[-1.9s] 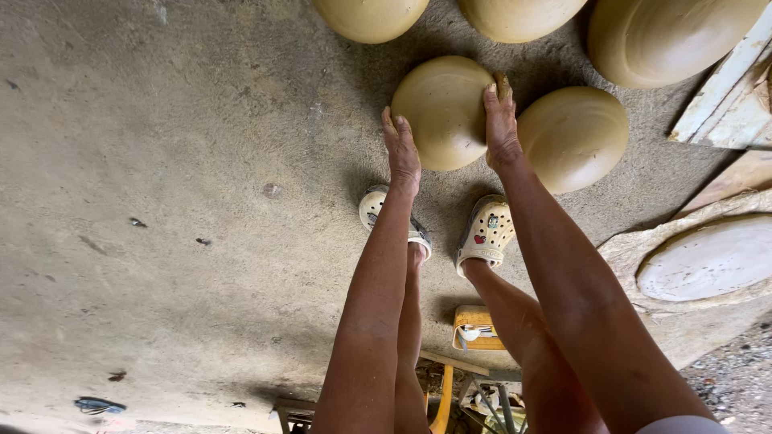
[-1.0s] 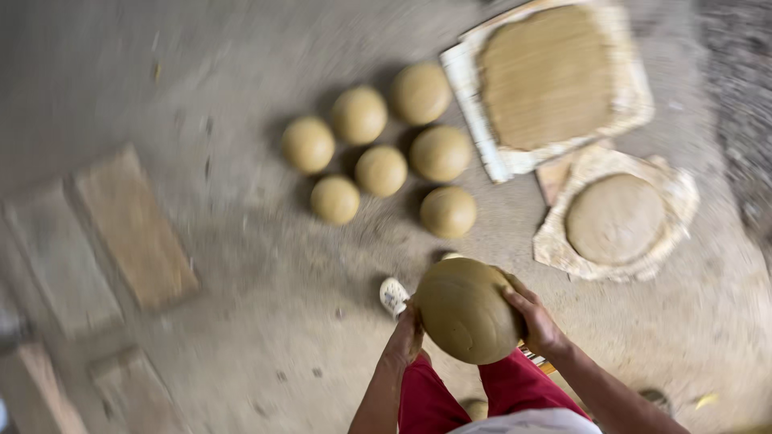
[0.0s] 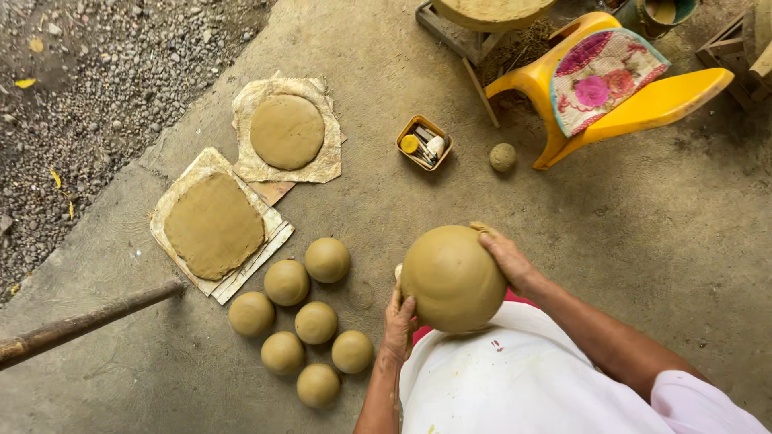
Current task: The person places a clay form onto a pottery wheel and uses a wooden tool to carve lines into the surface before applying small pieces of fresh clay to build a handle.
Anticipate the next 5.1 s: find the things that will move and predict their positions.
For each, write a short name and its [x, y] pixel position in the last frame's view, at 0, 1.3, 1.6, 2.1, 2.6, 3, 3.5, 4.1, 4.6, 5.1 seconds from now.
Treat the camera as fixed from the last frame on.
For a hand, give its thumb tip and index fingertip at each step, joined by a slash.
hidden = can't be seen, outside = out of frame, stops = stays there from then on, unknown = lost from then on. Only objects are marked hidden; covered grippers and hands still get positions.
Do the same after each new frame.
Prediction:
dome-shaped clay form: [454, 278] [510, 24] outside outside outside outside outside outside outside outside
left hand: [412, 297]/[406, 276] [452, 15]/[465, 34] outside/[449, 7] outside/[439, 9] outside outside [439, 7]/[418, 2] [466, 7]/[425, 1] outside [464, 5]/outside
right hand: [481, 234]/[471, 226] outside/[543, 0] outside outside outside outside outside outside outside outside

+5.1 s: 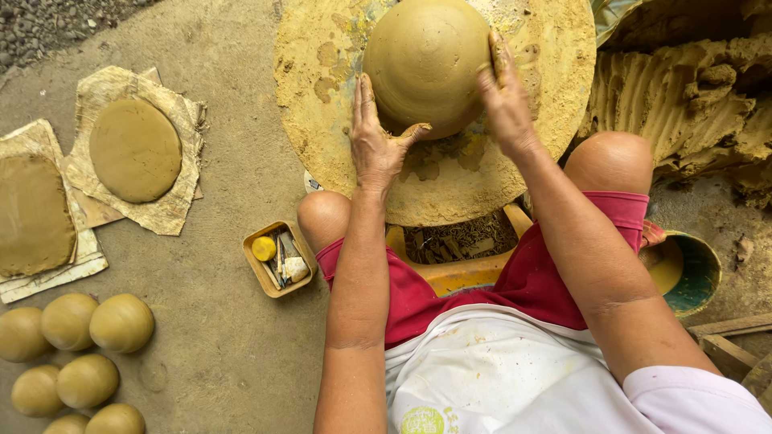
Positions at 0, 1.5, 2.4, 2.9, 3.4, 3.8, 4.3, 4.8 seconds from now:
dome-shaped clay form: [428, 66] [452, 75] stops
thin wooden carving tool: hidden hidden hidden [444, 252] [496, 319] [541, 341] [666, 136] [513, 21]
left hand: [432, 133]/[358, 77] [302, 159]/[269, 140] [315, 168]/[275, 145] [345, 186]/[327, 164] [458, 283]/[451, 264] [479, 283]/[465, 263] [410, 180]/[364, 139] [397, 186]/[341, 145]
right hand: [482, 70]/[508, 40] [461, 262]/[456, 256] [462, 220]/[449, 215] [491, 269]/[462, 259] [520, 332]/[507, 318] [522, 339]/[506, 310] [612, 116]/[605, 105] [471, 31]/[474, 20]

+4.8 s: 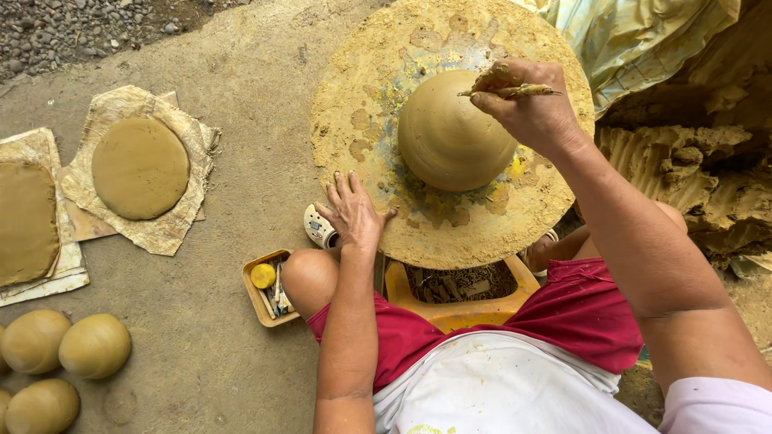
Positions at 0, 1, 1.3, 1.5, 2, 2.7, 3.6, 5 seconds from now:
thin wooden carving tool: [509, 92] [484, 60] [478, 69] [480, 75] [486, 76] [491, 85] [506, 84] hidden
left hand: [394, 214]/[347, 174] [459, 178]/[402, 114] [461, 178]/[405, 113] [460, 176]/[404, 112] [460, 174]/[403, 110] [458, 175]/[403, 109] [458, 179]/[404, 107] [388, 239]/[379, 222]
right hand: [475, 95]/[478, 87] [460, 79]/[467, 74] [460, 83]/[464, 77] [462, 85]/[464, 83] [471, 82]/[471, 81] [473, 95]/[474, 91] [489, 86]/[485, 85] [479, 292]/[470, 288]

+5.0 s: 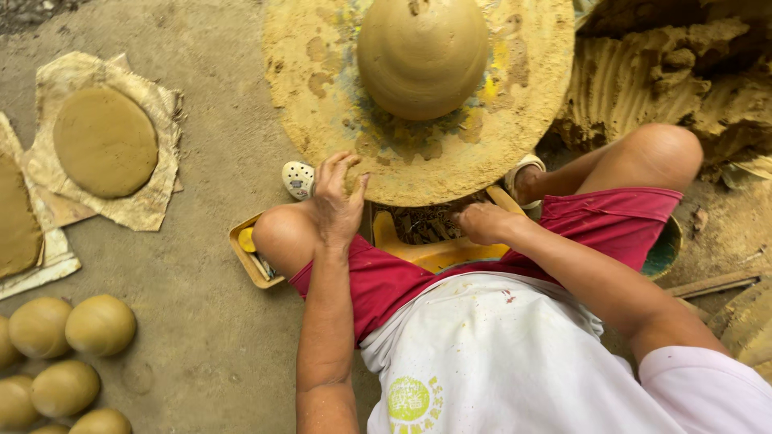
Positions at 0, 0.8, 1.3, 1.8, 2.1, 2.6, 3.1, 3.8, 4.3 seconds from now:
left hand: [367, 176]/[355, 158] [375, 168]/[368, 144] [341, 124]/[327, 102] [326, 102]/[303, 74] [322, 103]/[297, 74] [328, 103]/[302, 76] [333, 105]/[307, 78] [350, 160]/[300, 99] [342, 180]/[298, 110]
right hand: [469, 226]/[460, 224] [609, 237]/[607, 240] [692, 199]/[693, 200] outside/[467, 3] [420, 20]/[401, 23] [408, 42]/[404, 38] outside outside [588, 85]/[588, 53]

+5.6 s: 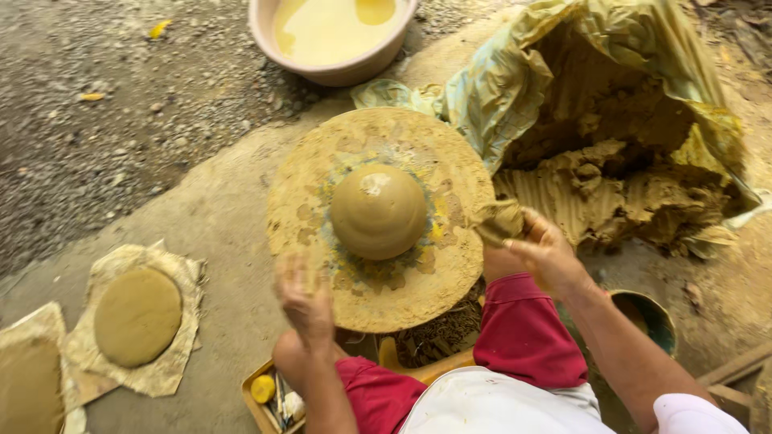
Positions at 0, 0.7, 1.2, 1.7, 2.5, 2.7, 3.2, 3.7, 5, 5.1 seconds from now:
small lump of fresh clay: [499, 222] [432, 283] [449, 269] [442, 278] [372, 317] [386, 313] [375, 309] [427, 321] [367, 318] [382, 313]
left hand: [328, 269]/[304, 251] [408, 307]/[402, 298] [396, 405]/[404, 387] [184, 247]/[93, 217] [352, 304]/[354, 293] [350, 346]/[366, 305] [344, 365]/[333, 284] [453, 346]/[378, 281] [370, 316]/[350, 273] [360, 339]/[353, 272]
right hand: [508, 247]/[502, 214] [438, 308]/[435, 274] [452, 293]/[448, 260] [455, 303]/[446, 270] [418, 326]/[409, 290] [415, 324]/[409, 284] [411, 328]/[403, 298] [420, 333]/[404, 313] [415, 315]/[401, 279] [416, 316]/[402, 291]

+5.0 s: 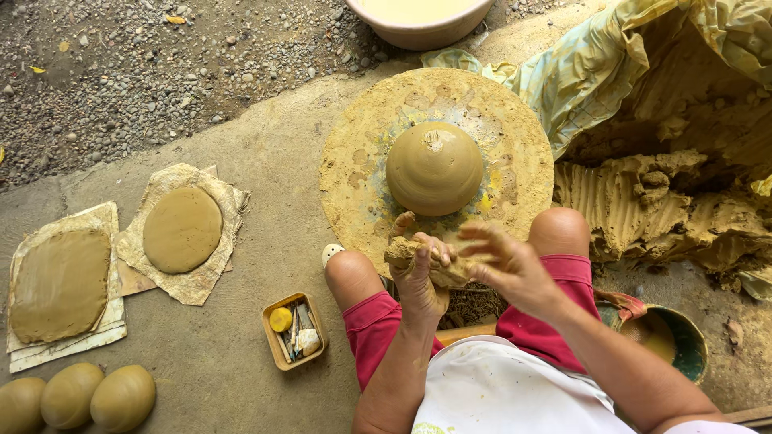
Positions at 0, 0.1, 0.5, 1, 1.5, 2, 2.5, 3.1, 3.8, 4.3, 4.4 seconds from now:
small lump of fresh clay: [422, 258] [437, 257] [445, 270] [437, 253] [465, 263] [464, 251] [481, 255] [478, 255] [475, 265] [469, 281] [469, 269]
left hand: [429, 253]/[412, 214] [418, 270]/[416, 213] [456, 265]/[438, 223] [417, 240]/[418, 211] [450, 266]/[462, 228] [458, 264]/[442, 223] [431, 250]/[435, 236] [451, 263]/[449, 248] [439, 265]/[437, 212] [420, 247]/[443, 209] [425, 243]/[470, 228]
right hand: [469, 266]/[461, 231] [468, 270]/[457, 245] [458, 304]/[461, 280] [520, 269]/[523, 237] [497, 267]/[477, 249] [486, 260]/[491, 224] [496, 252]/[483, 232] [489, 265]/[480, 235] [482, 281]/[476, 250] [473, 299]/[458, 272] [477, 296]/[459, 273]

